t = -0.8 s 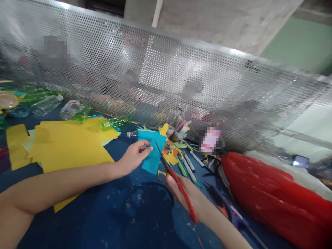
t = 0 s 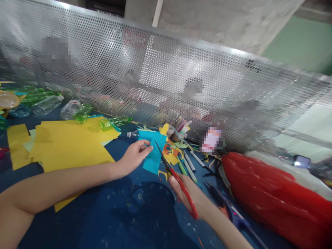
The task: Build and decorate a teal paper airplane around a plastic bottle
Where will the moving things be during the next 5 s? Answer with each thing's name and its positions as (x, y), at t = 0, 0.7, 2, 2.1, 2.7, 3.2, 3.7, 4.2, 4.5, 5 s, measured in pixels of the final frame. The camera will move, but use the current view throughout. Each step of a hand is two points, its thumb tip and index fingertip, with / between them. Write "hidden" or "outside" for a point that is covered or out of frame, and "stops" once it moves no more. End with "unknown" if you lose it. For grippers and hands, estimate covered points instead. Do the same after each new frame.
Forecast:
small teal paper piece: (155, 154) (154, 154) (159, 158) (159, 158) (160, 158) (160, 158) (160, 158) (159, 159) (157, 157) (159, 165)
left hand: (154, 147)/(152, 147) (153, 147)/(152, 147) (160, 151)/(157, 155) (160, 151)/(157, 155) (159, 152)/(156, 156) (159, 152)/(156, 155) (159, 152)/(154, 155) (157, 145)/(148, 155) (156, 146)/(148, 156) (160, 152)/(159, 161)
right hand: (167, 174)/(175, 189) (167, 174)/(174, 188) (173, 171)/(165, 187) (173, 171)/(164, 186) (173, 170)/(170, 189) (169, 171)/(170, 189) (168, 171)/(170, 188) (166, 172)/(169, 192) (166, 172)/(167, 193) (169, 174)/(159, 189)

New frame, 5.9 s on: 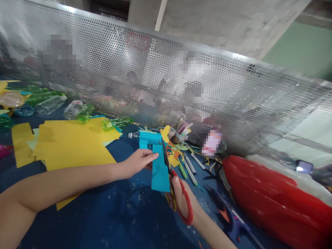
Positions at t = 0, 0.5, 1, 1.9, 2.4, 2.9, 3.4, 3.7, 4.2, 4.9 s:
red and yellow handled scissors: (172, 179) (172, 179) (174, 176) (174, 176) (177, 173) (177, 176) (171, 179) (169, 180) (170, 179) hidden
small teal paper piece: (160, 168) (157, 167) (147, 161) (141, 155) (147, 148) (154, 149) (144, 148) (144, 147) (146, 149) (145, 146)
left hand: (162, 153)/(161, 163) (159, 153)/(148, 159) (157, 148)/(156, 155) (153, 149)/(153, 144) (148, 140)/(153, 143) (160, 153)/(163, 163) (156, 148)/(154, 158) (156, 147)/(152, 155) (159, 151)/(155, 159) (157, 150)/(153, 159)
right hand: (171, 173)/(169, 195) (170, 174)/(168, 192) (172, 170)/(173, 188) (171, 171)/(176, 188) (184, 164)/(176, 185) (184, 169)/(173, 187) (171, 176)/(168, 193) (170, 176)/(163, 195) (170, 176)/(162, 192) unknown

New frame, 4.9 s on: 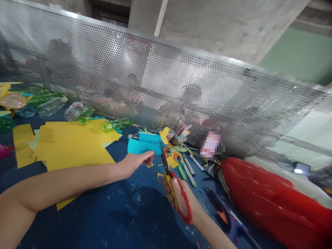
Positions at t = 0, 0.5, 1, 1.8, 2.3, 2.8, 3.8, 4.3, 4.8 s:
small teal paper piece: (144, 147) (142, 144) (142, 142) (144, 139) (145, 140) (150, 145) stops
left hand: (156, 151)/(152, 160) (153, 147)/(149, 155) (154, 146)/(148, 155) (153, 146)/(146, 151) (151, 142)/(147, 146) (156, 148)/(153, 154) (156, 148)/(153, 154) (155, 146)/(152, 152) (152, 142)/(148, 151)

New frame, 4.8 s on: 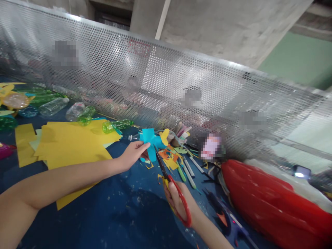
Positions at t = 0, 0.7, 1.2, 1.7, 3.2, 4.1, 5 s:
small teal paper piece: (150, 145) (154, 150) (155, 151) (157, 154) (156, 157) (157, 158) (162, 163)
left hand: (152, 143)/(148, 152) (157, 149)/(151, 158) (155, 149)/(152, 159) (158, 153)/(152, 164) (158, 150)/(157, 154) (158, 150)/(157, 154) (162, 158)/(159, 167)
right hand: (167, 180)/(170, 197) (168, 181)/(160, 199) (168, 182)/(161, 198) (168, 183)/(159, 196) (170, 183)/(169, 195) (170, 184)/(168, 197) unknown

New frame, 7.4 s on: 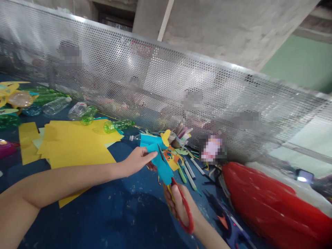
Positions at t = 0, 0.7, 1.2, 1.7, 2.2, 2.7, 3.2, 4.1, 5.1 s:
small teal paper piece: (162, 165) (161, 167) (162, 174) (162, 174) (157, 171) (154, 168) (147, 162) (150, 149) (156, 159)
left hand: (161, 152)/(159, 164) (160, 152)/(159, 160) (163, 158)/(163, 167) (163, 158)/(162, 167) (161, 156)/(158, 164) (159, 154)/(152, 162) (159, 150)/(157, 161) (153, 145)/(155, 146) (167, 167)/(161, 161)
right hand: (170, 182)/(169, 197) (169, 183)/(161, 198) (171, 183)/(161, 197) (170, 183)/(167, 197) (171, 181)/(168, 196) (170, 181)/(170, 196) (169, 177)/(169, 195) (177, 174)/(171, 192) (175, 180)/(168, 196)

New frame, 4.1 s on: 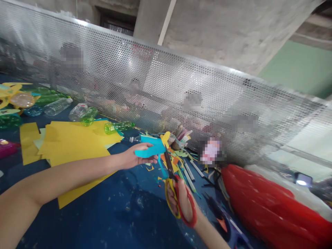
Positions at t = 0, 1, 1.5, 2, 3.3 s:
red and yellow handled scissors: (174, 182) (172, 185) (169, 187) (167, 187) hidden
small teal paper piece: (150, 151) (156, 160) (144, 151) stops
left hand: (152, 147)/(154, 148) (167, 169)/(161, 163) (161, 155)/(156, 158) (160, 156)/(155, 163) (158, 157)/(154, 165)
right hand: (176, 176)/(170, 194) (175, 182)/(167, 198) (169, 188)/(165, 202) (169, 187)/(160, 200) unknown

